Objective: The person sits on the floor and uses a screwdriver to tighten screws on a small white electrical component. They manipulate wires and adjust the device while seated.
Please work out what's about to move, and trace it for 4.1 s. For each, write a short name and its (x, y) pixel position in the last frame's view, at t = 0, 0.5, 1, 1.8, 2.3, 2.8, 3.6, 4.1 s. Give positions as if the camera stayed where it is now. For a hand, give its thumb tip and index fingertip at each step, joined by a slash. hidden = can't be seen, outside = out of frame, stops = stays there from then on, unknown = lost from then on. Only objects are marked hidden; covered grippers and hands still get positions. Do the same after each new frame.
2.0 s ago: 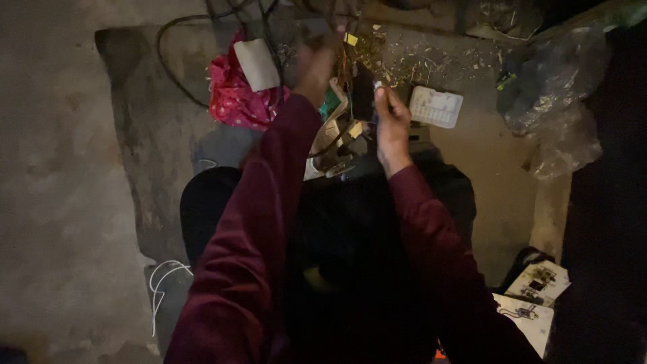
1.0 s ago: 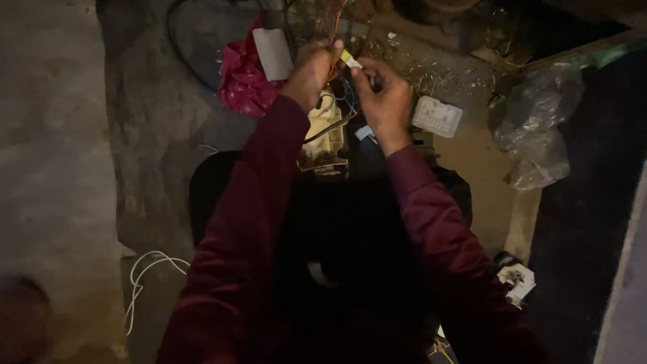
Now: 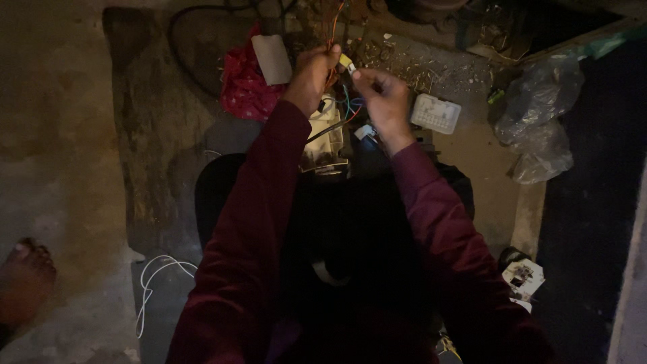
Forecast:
coloured wire bundle with yellow connector: (345, 61) (344, 66) (346, 60) outside stops
black cable with white connector: (328, 129) (328, 134) (331, 126) (332, 50) (347, 35) (360, 62) (355, 59) (355, 68)
cream plastic housing box: (326, 148) (326, 148) (326, 148) (346, 45) outside stops
left hand: (337, 46)/(341, 64) (339, 50)/(341, 62) (342, 46)/(340, 55) (328, 80)/(326, 71) (350, 62)/(355, 46) (346, 71)/(352, 57) (339, 77)/(335, 66) (340, 83)/(332, 73)
right hand: (356, 75)/(356, 73) (361, 72)/(353, 84) (358, 63)/(353, 73) (353, 116)/(361, 87) (331, 97)/(340, 67) (357, 82)/(350, 82) (348, 113)/(346, 87) (356, 93)/(356, 87)

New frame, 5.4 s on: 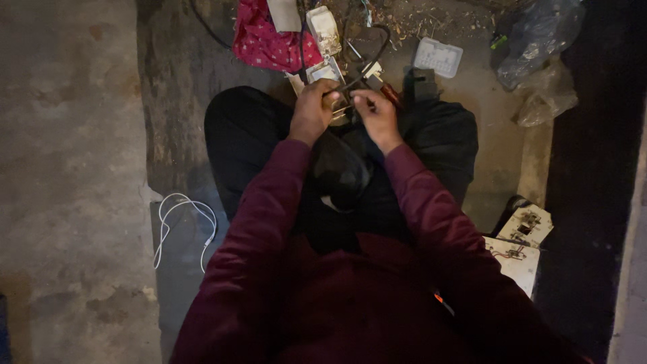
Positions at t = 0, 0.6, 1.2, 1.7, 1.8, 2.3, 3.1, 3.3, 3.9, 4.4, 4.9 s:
red-handled screwdriver: (377, 79) (377, 79) (371, 67) (365, 68) (364, 64) (363, 52) (352, 6) (345, 3) (375, 111) (369, 111) (412, 103)
small white electrical component with blue-grey block: (373, 75) (373, 75) (373, 75) (373, 75) (373, 75) (373, 75) (354, 39) (325, 48) (337, 120) (319, 94) (312, 100)
black cable with white connector: (361, 77) (351, 70) (347, 71) (339, 67) (337, 66) (330, 62) (343, 64) (339, 64) (327, 63) hidden hidden
left hand: (337, 93)/(335, 84) (332, 95)/(332, 85) (336, 93)/(332, 87) (316, 81)/(311, 74) (292, 71)/(287, 64) (310, 79)/(289, 55) (331, 104)/(333, 87) (339, 111)/(334, 82) (345, 105)/(343, 80) (320, 79)/(328, 82) (325, 80)/(326, 80)
right hand: (357, 101)/(355, 95) (392, 90)/(400, 92) (395, 83)/(398, 92) (380, 83)/(400, 85) (382, 81)/(401, 82) (371, 92)/(379, 80) (365, 84)/(377, 77) (360, 87)/(368, 87) (376, 92)/(373, 97) (365, 102)/(362, 104) (389, 91)/(393, 91)

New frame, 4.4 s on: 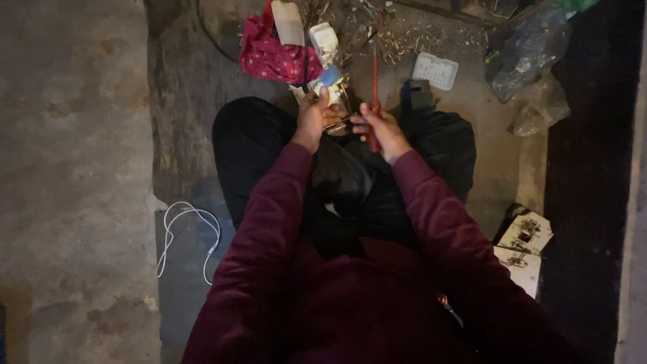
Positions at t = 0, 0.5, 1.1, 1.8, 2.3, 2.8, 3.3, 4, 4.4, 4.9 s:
red-handled screwdriver: (375, 91) (412, 79) (397, 82) (368, 85) (349, 83) (338, 104) (344, 110) (349, 109) (343, 109) (348, 116)
small white electrical component with blue-grey block: (330, 83) (322, 91) (360, 103) (323, 80) (320, 93) (309, 85) (304, 78) (306, 75) (312, 72) (303, 66)
black cable with white connector: hidden hidden (340, 84) (339, 72) (337, 64) (332, 61) (330, 54) (332, 53) (335, 51) (323, 38)
left hand: (323, 88)/(330, 91) (327, 89)/(328, 89) (353, 120)/(349, 97) (308, 90)/(317, 82) (299, 87)/(319, 88) (298, 86)/(312, 84) (296, 86)/(301, 76) (304, 83)/(299, 75) (313, 81)/(300, 73) (309, 80)/(293, 74)
right hand: (365, 109)/(363, 112) (388, 99)/(392, 99) (370, 103)/(377, 106) (366, 104)/(364, 99) (353, 113)/(357, 100) (351, 128)/(355, 111) (361, 134)/(365, 117) (362, 132)/(366, 118) (354, 132)/(354, 115) (365, 137)/(356, 121)

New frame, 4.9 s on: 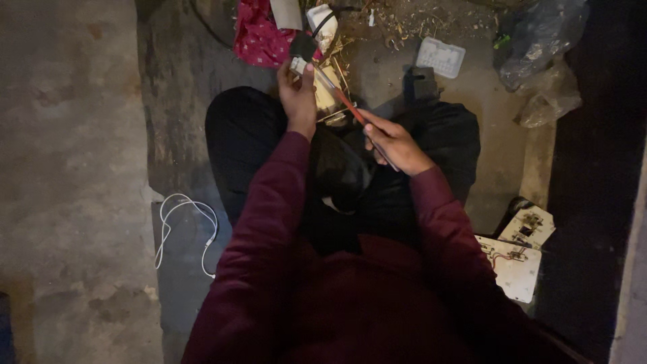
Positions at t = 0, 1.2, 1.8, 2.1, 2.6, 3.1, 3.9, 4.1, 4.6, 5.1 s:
red-handled screwdriver: (350, 106) (353, 104) (354, 109) (351, 105) (374, 96) (360, 104) (352, 112) (353, 114) (349, 112) (384, 80)
small white electrical component with blue-grey block: (301, 57) (314, 55) (314, 59) (316, 59) (339, 72) (332, 72) (313, 69) (313, 69) (310, 70) (344, 97)
black cable with white connector: (323, 22) (314, 14) (316, 15) (324, 25) (342, 31) (330, 25) (312, 16) (312, 15) (313, 20) (332, 41)
left hand: (309, 68)/(293, 61) (317, 73)/(299, 52) (312, 69)/(296, 56) (308, 66)/(298, 55) (337, 91)/(328, 67) (332, 86)/(325, 62) (315, 78)/(303, 65) (315, 80)/(304, 65) (314, 76)/(299, 65) (347, 100)/(344, 88)
right hand: (367, 129)/(358, 112) (368, 128)/(367, 111) (373, 129)/(362, 116) (370, 126)/(363, 113) (374, 113)/(373, 114) (367, 120)/(362, 121) (362, 129)/(365, 122) (365, 130)/(364, 129) (358, 127)/(361, 126) (359, 93)/(372, 94)

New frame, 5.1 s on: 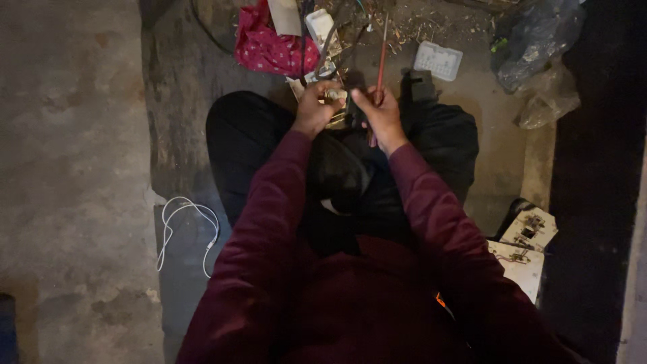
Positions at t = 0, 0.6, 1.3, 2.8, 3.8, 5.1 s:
red-handled screwdriver: (380, 81) (380, 80) (376, 79) (336, 94) (367, 87) (371, 90)
small white electrical component with blue-grey block: (341, 98) (348, 102) (349, 99) (312, 63) (336, 84) (344, 106)
black cable with white connector: (329, 42) (327, 44) (327, 47) (325, 26) (327, 50) (328, 56)
left hand: (344, 101)/(340, 89) (345, 113)/(344, 87) (350, 110)/(343, 85) (300, 66)/(303, 64) (330, 88)/(326, 85) (347, 125)/(340, 93)
right hand: (355, 94)/(368, 94) (353, 104)/(369, 96) (353, 102)/(367, 97) (344, 112)/(347, 107) (354, 101)/(358, 85) (357, 107)/(360, 89)

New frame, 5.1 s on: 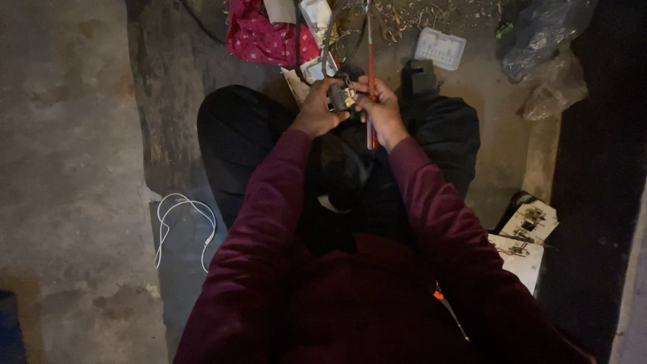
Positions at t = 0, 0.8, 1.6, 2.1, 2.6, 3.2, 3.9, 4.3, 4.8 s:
small white electrical component with blue-grey block: (343, 97) (344, 98) (345, 96) (344, 97) (343, 93) (346, 88) (351, 90) stops
left hand: (346, 116)/(339, 84) (349, 119)/(335, 85) (349, 116)/(338, 84) (349, 120)/(346, 74) (355, 118)/(343, 75) (346, 105)/(336, 85) (345, 106)/(339, 87) (343, 106)/(335, 84) (335, 107)/(335, 82)
right hand: (356, 98)/(359, 80) (361, 91)/(370, 80) (364, 89)/(375, 79) (357, 91)/(367, 78) (358, 85)/(355, 89) (356, 91)/(361, 86) (360, 88)/(367, 88) (359, 90)/(367, 87) (361, 93)/(370, 84)

